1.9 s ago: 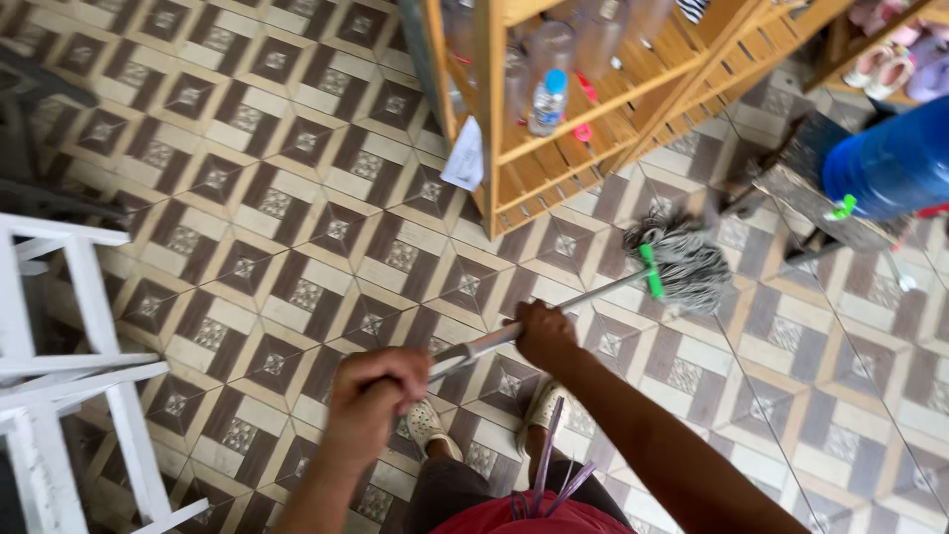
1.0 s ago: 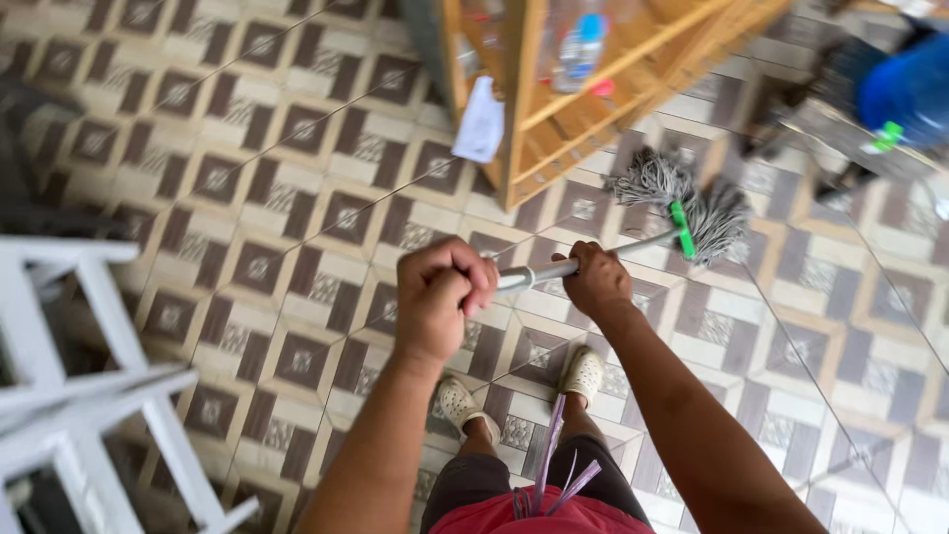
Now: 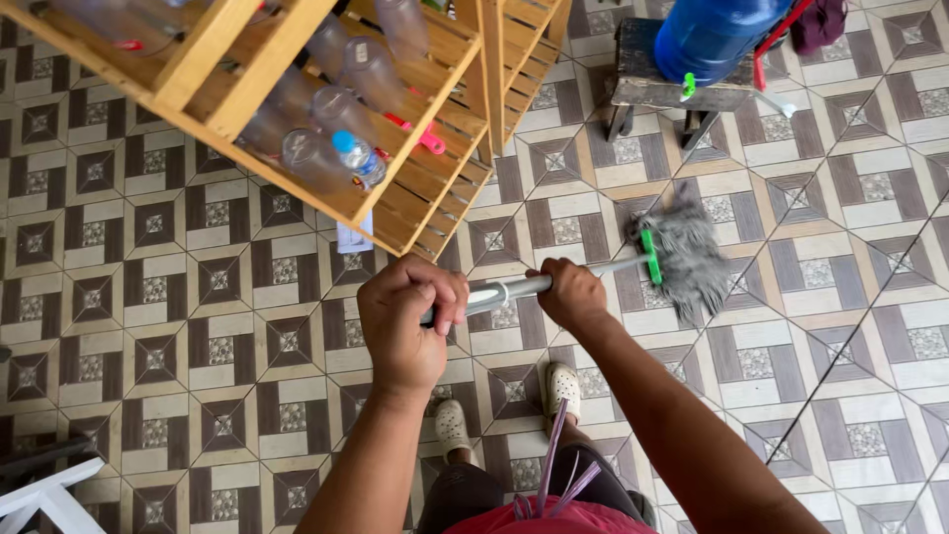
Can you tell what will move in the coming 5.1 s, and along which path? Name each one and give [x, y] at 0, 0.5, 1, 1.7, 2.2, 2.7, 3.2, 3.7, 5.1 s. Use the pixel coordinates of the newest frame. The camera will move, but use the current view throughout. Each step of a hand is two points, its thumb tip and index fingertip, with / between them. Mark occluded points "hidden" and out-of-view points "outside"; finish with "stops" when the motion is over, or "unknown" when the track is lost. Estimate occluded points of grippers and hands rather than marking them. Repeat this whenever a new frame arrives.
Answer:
string mop with grey handle and green clamp: [590, 271] [685, 364] [723, 426] outside [711, 388] [514, 315] [505, 303] [541, 281] outside
small water bottle with blue cap: [360, 160] [360, 160] [360, 160] [360, 160] [360, 160] [360, 160] [360, 160] [550, 223] outside
left hand: [426, 285]/[440, 300] [603, 313]/[598, 334] [643, 346]/[638, 368] [734, 455]/[723, 470] [623, 264]/[632, 258] [357, 241]/[354, 251] [475, 275]/[467, 279] [546, 270]/[541, 257] outside
right hand: [531, 272]/[548, 281] [634, 342]/[640, 350] [645, 376]/[647, 385] [694, 471]/[695, 484] [622, 337]/[633, 346] [513, 325]/[494, 295] [491, 192]/[503, 147] [548, 221]/[574, 211] outside

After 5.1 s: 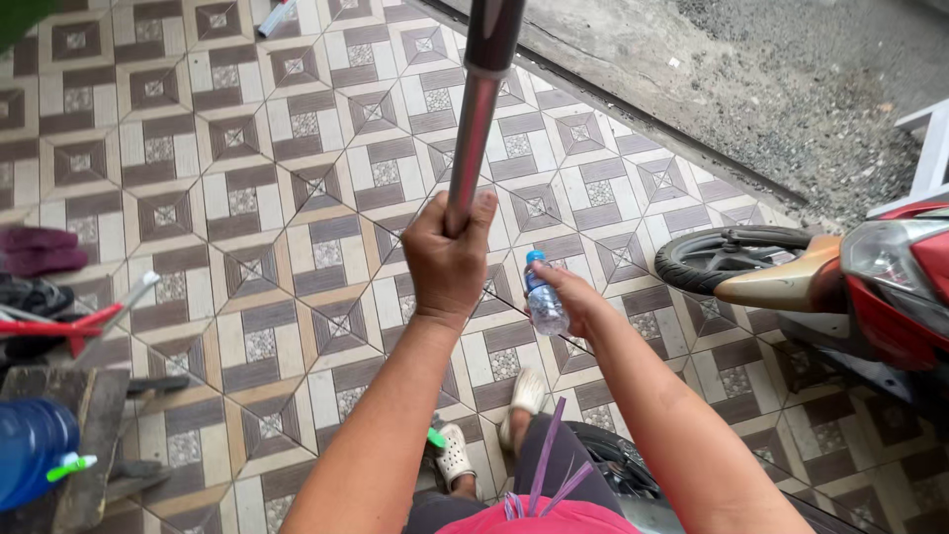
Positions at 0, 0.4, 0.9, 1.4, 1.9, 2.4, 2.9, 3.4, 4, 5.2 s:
string mop with grey handle and green clamp: [449, 274] [492, 211] [525, 164] [546, 137] [546, 112] [546, 92] [577, 119] [543, 233] [328, 402] outside
small water bottle with blue cap: [544, 297] [608, 267] [636, 256] [672, 262] [645, 173] [671, 212] [696, 315] [714, 417] [541, 439] hidden
left hand: [489, 198]/[471, 235] [538, 136]/[516, 170] [567, 87]/[544, 121] [582, 79]/[565, 106] [590, 56]/[579, 73] [585, 28]/[575, 40] [638, 62]/[625, 72] [595, 171]/[576, 199] [314, 383]/[323, 394] outside
right hand: [534, 265]/[532, 276] [583, 268]/[588, 274] [612, 265]/[619, 266] [647, 271]/[670, 270] [615, 205]/[644, 192] [639, 235]/[669, 235] [667, 330]/[700, 334] [689, 405]/[716, 421] [540, 419]/[569, 377] outside

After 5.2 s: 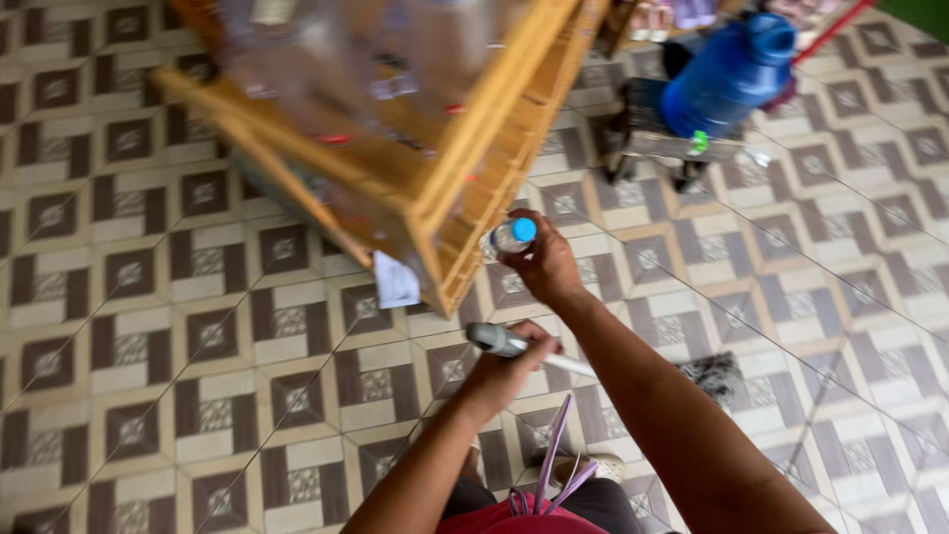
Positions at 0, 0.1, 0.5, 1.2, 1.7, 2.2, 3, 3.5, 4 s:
string mop with grey handle and green clamp: [575, 366] [582, 371] [562, 344] [682, 381] [763, 416] [792, 396] [763, 476] [837, 502] outside
small water bottle with blue cap: [509, 237] [498, 238] [474, 197] [474, 197] [474, 197] hidden hidden hidden hidden
left hand: [548, 341]/[552, 351] [565, 352]/[568, 361] [520, 310]/[523, 321] [614, 331]/[615, 338] [713, 382]/[711, 395] [827, 365]/[805, 368] [770, 415]/[762, 416] [891, 419]/[876, 414] [855, 521]/[845, 521]
right hand: [500, 257]/[513, 215] [498, 255]/[509, 215] [495, 241]/[503, 197] [630, 377]/[637, 373] [690, 409]/[700, 399] [716, 380]/[728, 379] [704, 444]/[710, 445] [755, 452]/[763, 453] [731, 530]/outside

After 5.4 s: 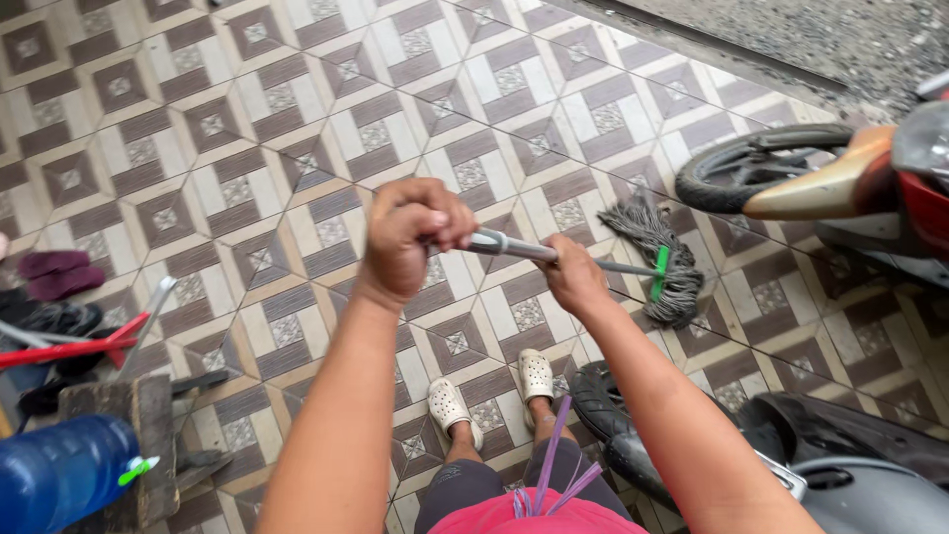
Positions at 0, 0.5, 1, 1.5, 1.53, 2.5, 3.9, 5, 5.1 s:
string mop with grey handle and green clamp: [578, 261] [644, 296] [631, 274] [646, 263] [643, 259] [587, 247] [409, 264] [476, 85] [513, 64]
left hand: [433, 223]/[436, 238] [559, 277]/[558, 290] [512, 236]/[515, 248] [545, 239]/[539, 252] [542, 232]/[535, 245] [449, 211]/[448, 227] [271, 360]/[277, 364] [361, 105]/[363, 117] [425, 89]/[427, 98]
right hand: [537, 258]/[545, 255] [610, 293]/[613, 294] [588, 279]/[592, 277] [588, 266]/[598, 272] [584, 264]/[593, 269] [536, 259]/[538, 254] [417, 272]/[425, 273] [469, 152]/[457, 150] [496, 130]/[493, 127]

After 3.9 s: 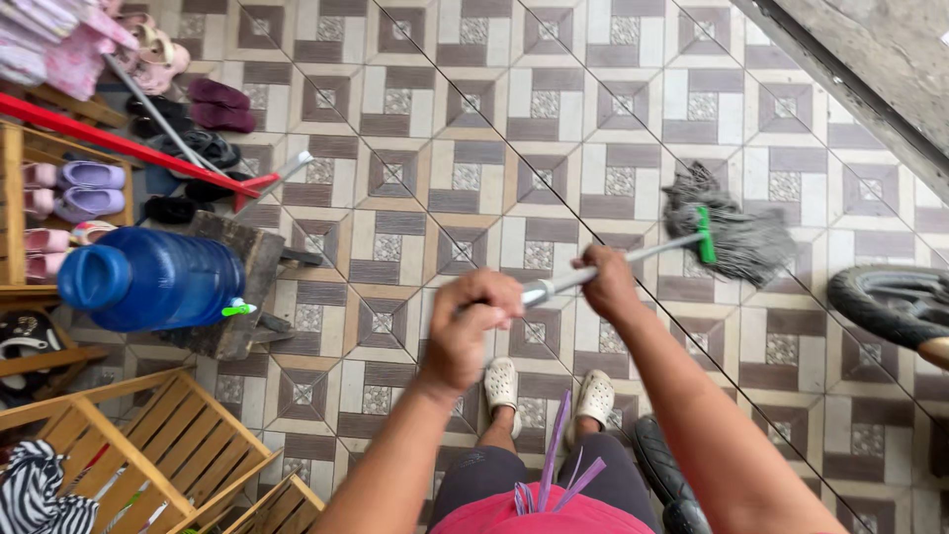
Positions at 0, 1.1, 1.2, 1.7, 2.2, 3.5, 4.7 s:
string mop with grey handle and green clamp: [611, 264] [768, 109] [811, 100] [821, 72] [838, 89] [908, 113] [706, 259]
left hand: [496, 316]/[498, 321] [724, 102]/[708, 114] [766, 104]/[757, 114] [849, 18]/[822, 41] [837, 49]/[822, 66] [849, 88]/[851, 97] [619, 243]/[623, 255]
right hand: [577, 263]/[583, 267] [685, 167]/[674, 159] [719, 154]/[717, 149] [706, 136]/[699, 133] [725, 137]/[719, 140] [800, 147]/[796, 154] [636, 251]/[638, 258]

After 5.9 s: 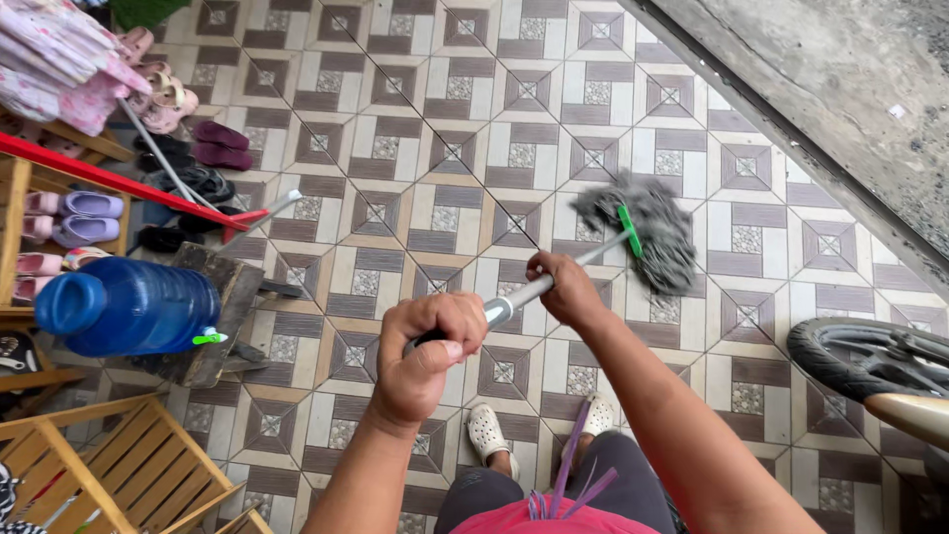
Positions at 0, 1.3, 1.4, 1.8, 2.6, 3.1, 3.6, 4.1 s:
string mop with grey handle and green clamp: [564, 271] [799, 59] [805, 53] [746, 31] [764, 61] [739, 52] [748, 52] [768, 53]
left hand: [452, 343]/[445, 345] [833, 52]/[831, 58] [826, 33]/[825, 41] outside/[601, 7] [761, 68]/[758, 74] [724, 46]/[724, 53] [739, 40]/[743, 45] [755, 56]/[760, 64]
right hand: [537, 278]/[535, 272] [732, 129]/[734, 117] [735, 119]/[736, 106] [660, 121]/[653, 108] [716, 133]/[713, 120] [690, 121]/[689, 108] [702, 125]/[701, 111] [717, 125]/[720, 112]

